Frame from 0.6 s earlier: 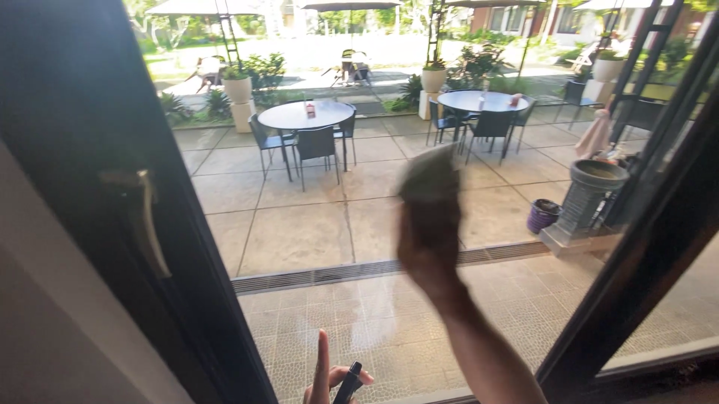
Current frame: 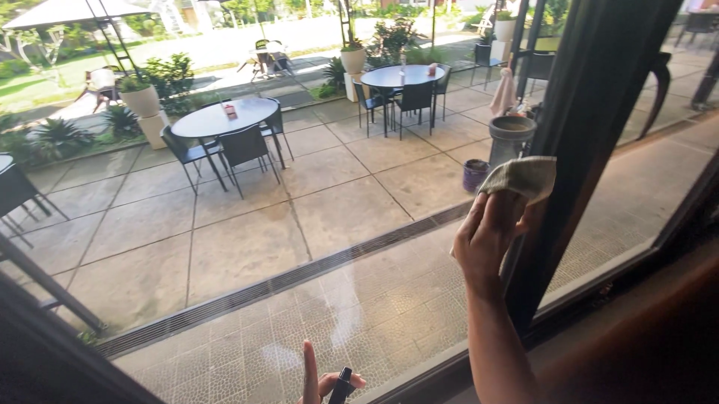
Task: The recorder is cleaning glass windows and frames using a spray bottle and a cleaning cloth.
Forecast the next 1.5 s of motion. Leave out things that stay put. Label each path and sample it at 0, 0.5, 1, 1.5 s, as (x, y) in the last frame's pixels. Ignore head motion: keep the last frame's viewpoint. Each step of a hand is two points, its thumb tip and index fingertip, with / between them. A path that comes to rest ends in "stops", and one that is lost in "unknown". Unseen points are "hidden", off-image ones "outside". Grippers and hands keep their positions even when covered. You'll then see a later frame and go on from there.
gray-green cleaning cloth: (521, 180) (417, 133) (515, 211) (460, 118)
dark spray bottle with black nozzle: (342, 389) (374, 375) (415, 352) (422, 331)
left hand: (354, 389)/(306, 345) (378, 373)/(343, 332) (416, 340)/(385, 270) (423, 314)/(398, 233)
right hand: (469, 205)/(485, 182) (391, 171)/(392, 140) (478, 230)/(491, 209) (427, 164)/(427, 142)

